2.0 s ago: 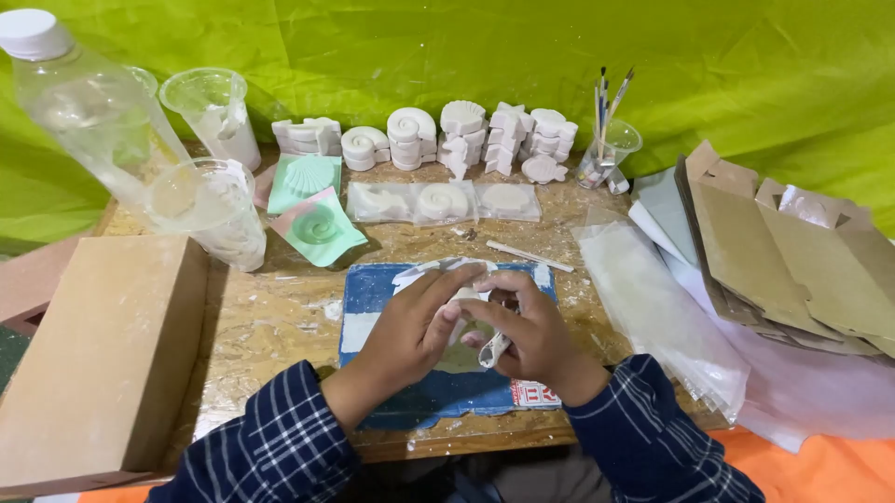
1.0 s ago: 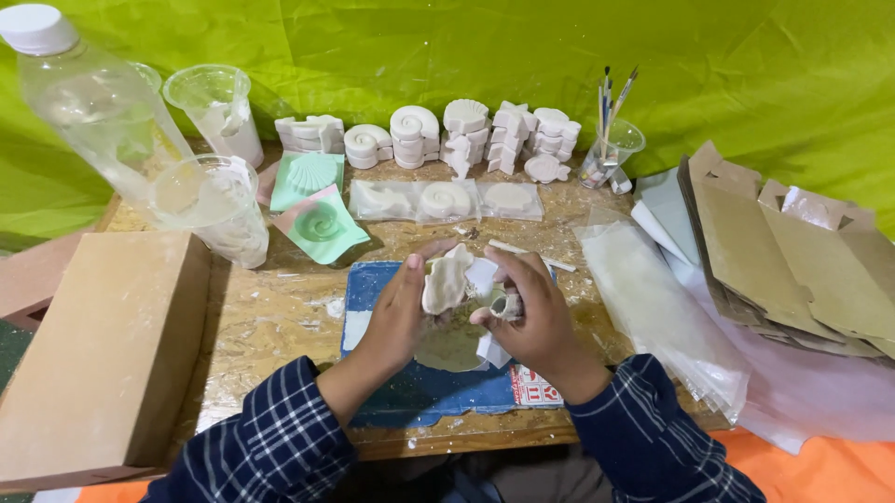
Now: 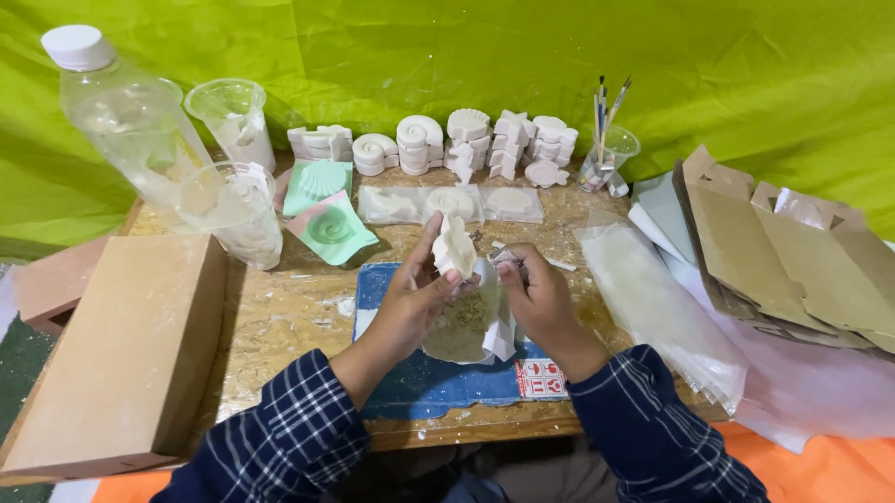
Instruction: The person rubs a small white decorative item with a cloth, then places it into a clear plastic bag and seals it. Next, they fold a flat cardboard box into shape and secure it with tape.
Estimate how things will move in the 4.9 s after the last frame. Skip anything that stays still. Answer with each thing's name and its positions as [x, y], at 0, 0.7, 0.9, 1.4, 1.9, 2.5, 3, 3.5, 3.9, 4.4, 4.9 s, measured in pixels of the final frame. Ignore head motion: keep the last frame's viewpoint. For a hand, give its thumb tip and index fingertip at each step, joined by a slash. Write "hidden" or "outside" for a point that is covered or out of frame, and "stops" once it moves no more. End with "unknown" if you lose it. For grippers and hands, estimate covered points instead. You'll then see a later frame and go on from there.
white plaster seahorse figure: [453, 247] [439, 228] [448, 236] [456, 253] [450, 244] [444, 242] [440, 240] [450, 241] [448, 240] [462, 247] [463, 248]
plaster-crusted scraping tool: [509, 264] [508, 251] [509, 235] [497, 257] [494, 267] [496, 267] [495, 269] [495, 274] [495, 275] [503, 264] [503, 263]
left hand: [458, 270]/[437, 212] [430, 247]/[424, 199] [435, 252]/[441, 205] [450, 274]/[456, 220] [458, 279]/[440, 219] [461, 279]/[434, 232] [455, 278]/[428, 229] [463, 279]/[440, 224] [462, 280]/[439, 223] [465, 277]/[454, 223] [457, 275]/[452, 223]
right hand: [508, 262]/[501, 263] [487, 249]/[502, 235] [489, 238]/[504, 218] [489, 255]/[486, 236] [483, 265]/[478, 250] [485, 265]/[480, 250] [483, 268]/[477, 251] [484, 270]/[475, 253] [484, 270]/[474, 253] [491, 257]/[484, 239] [492, 254]/[486, 239]

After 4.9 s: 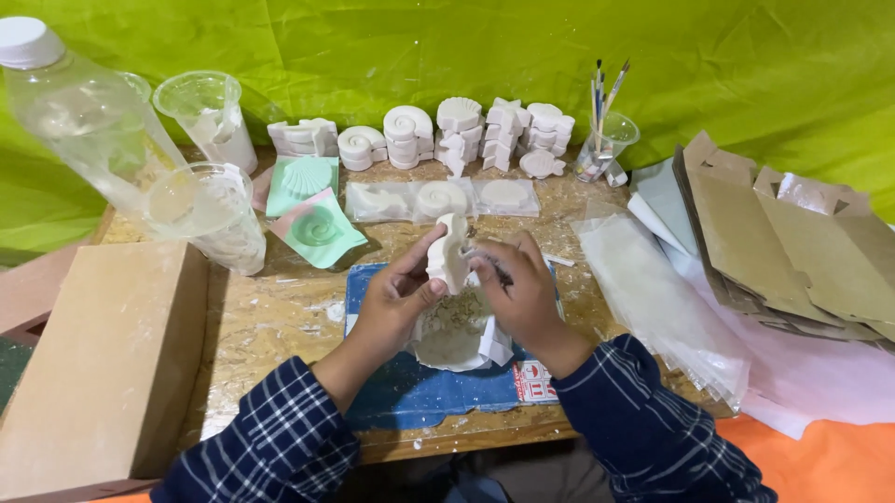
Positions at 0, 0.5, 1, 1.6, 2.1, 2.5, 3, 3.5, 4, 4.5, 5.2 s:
white plaster seahorse figure: [449, 254] [440, 247] [442, 250] [451, 258] [457, 267] [460, 271] [463, 271] [458, 265] [435, 257] [449, 270] [450, 269]
plaster-crusted scraping tool: [492, 268] [484, 277] [485, 276] [491, 272] [498, 265] [500, 268] [479, 293] [474, 298] [515, 232] hidden hidden
left hand: [444, 284]/[438, 227] [435, 271]/[432, 222] [440, 275]/[436, 225] [445, 280]/[446, 229] [449, 288]/[452, 237] [454, 294]/[459, 241] [458, 297]/[460, 241] [453, 293]/[454, 237] [454, 289]/[429, 219] [465, 304]/[440, 224] [465, 309]/[436, 225]
right hand: [481, 259]/[474, 243] [471, 272]/[466, 252] [473, 271]/[467, 252] [480, 266]/[478, 248] [488, 260]/[482, 241] [488, 262]/[485, 241] [475, 293]/[469, 271] [474, 299]/[465, 280] [503, 227]/[504, 215] [480, 313]/[441, 256] [507, 314]/[476, 271]

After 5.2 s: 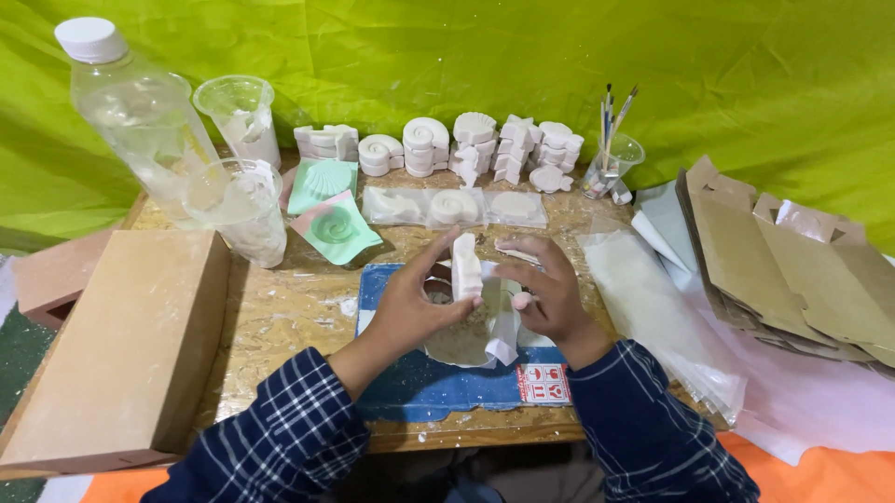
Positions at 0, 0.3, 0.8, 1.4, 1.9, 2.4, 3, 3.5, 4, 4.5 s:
white plaster seahorse figure: [466, 267] [462, 265] [464, 267] [464, 262] [459, 256] [472, 273] [449, 252] [451, 246] [465, 258] [459, 256]
thin white stick: [520, 254] [520, 254] [520, 254] [520, 254] [520, 254] [520, 254] [520, 254] [524, 257] [498, 236] [486, 245]
left hand: [479, 305]/[454, 226] [475, 301]/[449, 222] [480, 301]/[454, 219] [481, 307]/[452, 222] [463, 288]/[441, 213] [470, 308]/[459, 223] [447, 283]/[436, 217] [444, 272]/[436, 210] [460, 281]/[454, 219] [454, 277]/[441, 219]
right hand: [519, 310]/[490, 270] [525, 311]/[497, 282] [498, 302]/[468, 253] [519, 289]/[485, 247] [502, 320]/[470, 245] [503, 276]/[486, 220] [561, 214]/[556, 208] [530, 256]/[528, 253] [506, 243]/[496, 227] [494, 253]/[484, 238]

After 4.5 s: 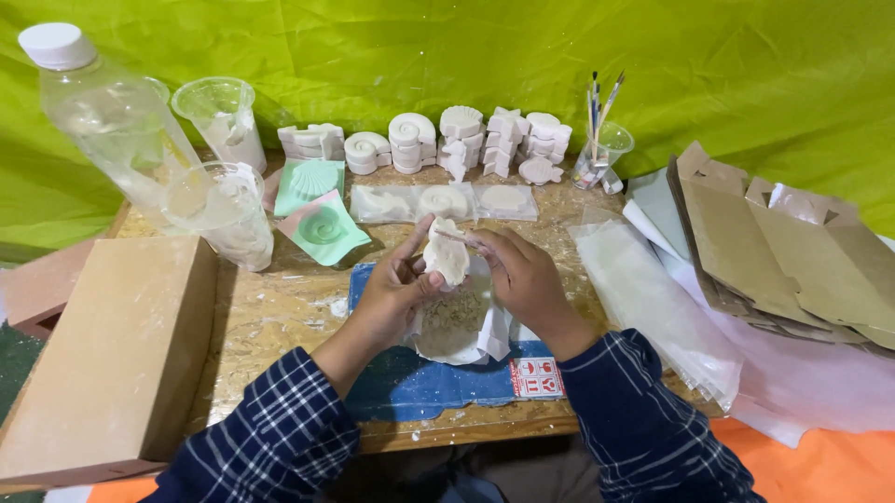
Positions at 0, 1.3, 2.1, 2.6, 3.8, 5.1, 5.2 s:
white plaster seahorse figure: [446, 253] [436, 239] [432, 237] [427, 236] [432, 240] [445, 254] [446, 254]
thin white stick: [468, 242] [455, 251] [450, 258] [446, 262] [451, 260] [465, 243] [467, 242]
left hand: [441, 274]/[427, 216] [435, 267]/[411, 207] [434, 259]/[409, 201] [428, 253]/[404, 203] [432, 262]/[412, 205] [444, 277]/[434, 212] [444, 278]/[434, 213]
right hand: [482, 249]/[471, 234] [467, 262]/[460, 241] [466, 271]/[455, 250] [461, 268]/[450, 247] [463, 265]/[452, 245] [483, 251]/[471, 234] [483, 248]/[471, 232]

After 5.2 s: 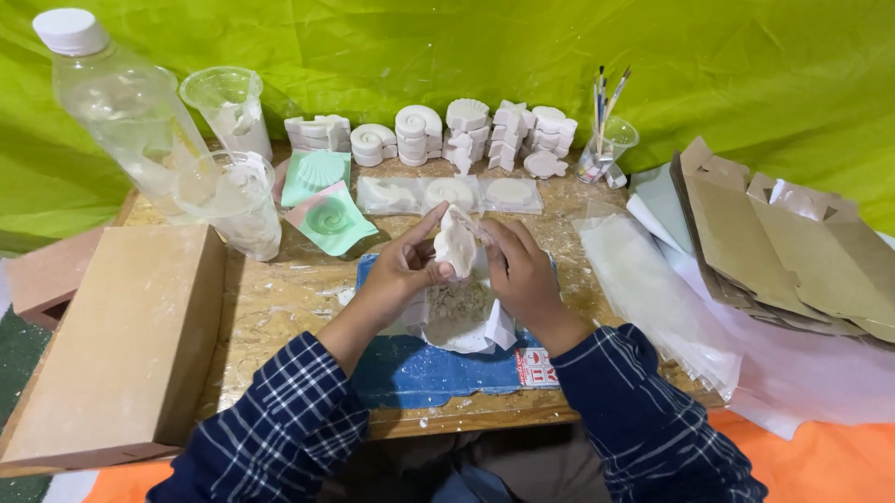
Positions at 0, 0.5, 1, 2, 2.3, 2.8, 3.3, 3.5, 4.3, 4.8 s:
white plaster seahorse figure: [454, 243] [446, 233] [434, 223] [441, 230] [446, 238] [449, 242] [455, 251] [462, 259] [469, 269] [474, 271]
thin white stick: [477, 231] [470, 234] [459, 252] [500, 217] [496, 241] stops
left hand: [453, 267]/[442, 203] [447, 260]/[428, 196] [438, 249]/[415, 190] [441, 254]/[420, 194] [458, 271]/[434, 200] [468, 283]/[441, 205] [474, 290]/[451, 212] [476, 296]/[460, 218] [481, 312]/[474, 229] [479, 309]/[471, 223]
right hand: [491, 238]/[480, 222] [484, 245]/[472, 227] [476, 263]/[462, 247] [513, 227]/[504, 216] [491, 293]/[458, 240] [487, 303]/[460, 253] [487, 307]/[450, 257] [516, 278]/[484, 233] [513, 296]/[493, 258] [518, 303]/[485, 254]

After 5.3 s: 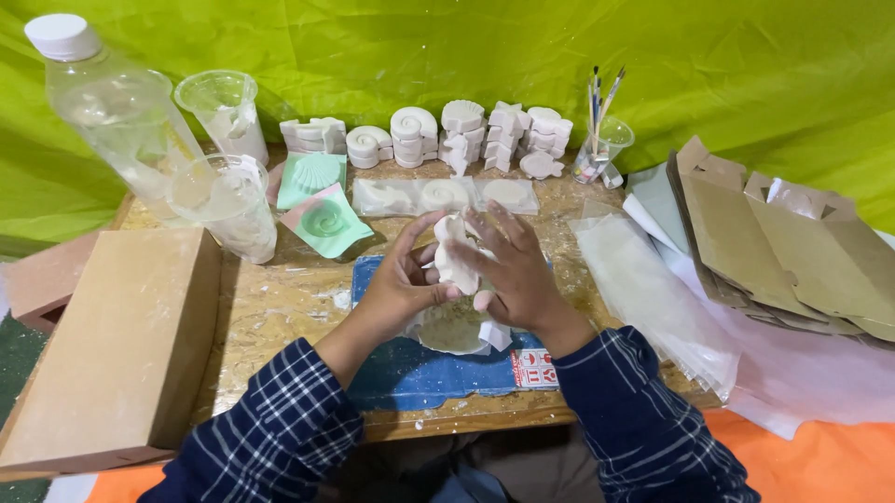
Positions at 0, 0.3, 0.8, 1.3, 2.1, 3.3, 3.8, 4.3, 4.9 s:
white plaster seahorse figure: [456, 254] [459, 263] [461, 269] [458, 258] [452, 251] [467, 255] [462, 262] [456, 259] [437, 238]
left hand: [460, 293]/[440, 211] [469, 310]/[452, 217] [472, 315]/[459, 227] [472, 297]/[452, 215] [468, 292]/[445, 212] [481, 308]/[461, 215] [465, 290]/[455, 231] [465, 281]/[449, 230] [440, 260]/[427, 211]
right hand: [480, 315]/[445, 240] [479, 303]/[447, 234] [508, 276]/[476, 216] [493, 263]/[469, 233] [485, 279]/[461, 231] [473, 246]/[469, 240] [462, 273]/[479, 264] [504, 245]/[489, 240] [483, 294]/[445, 259]

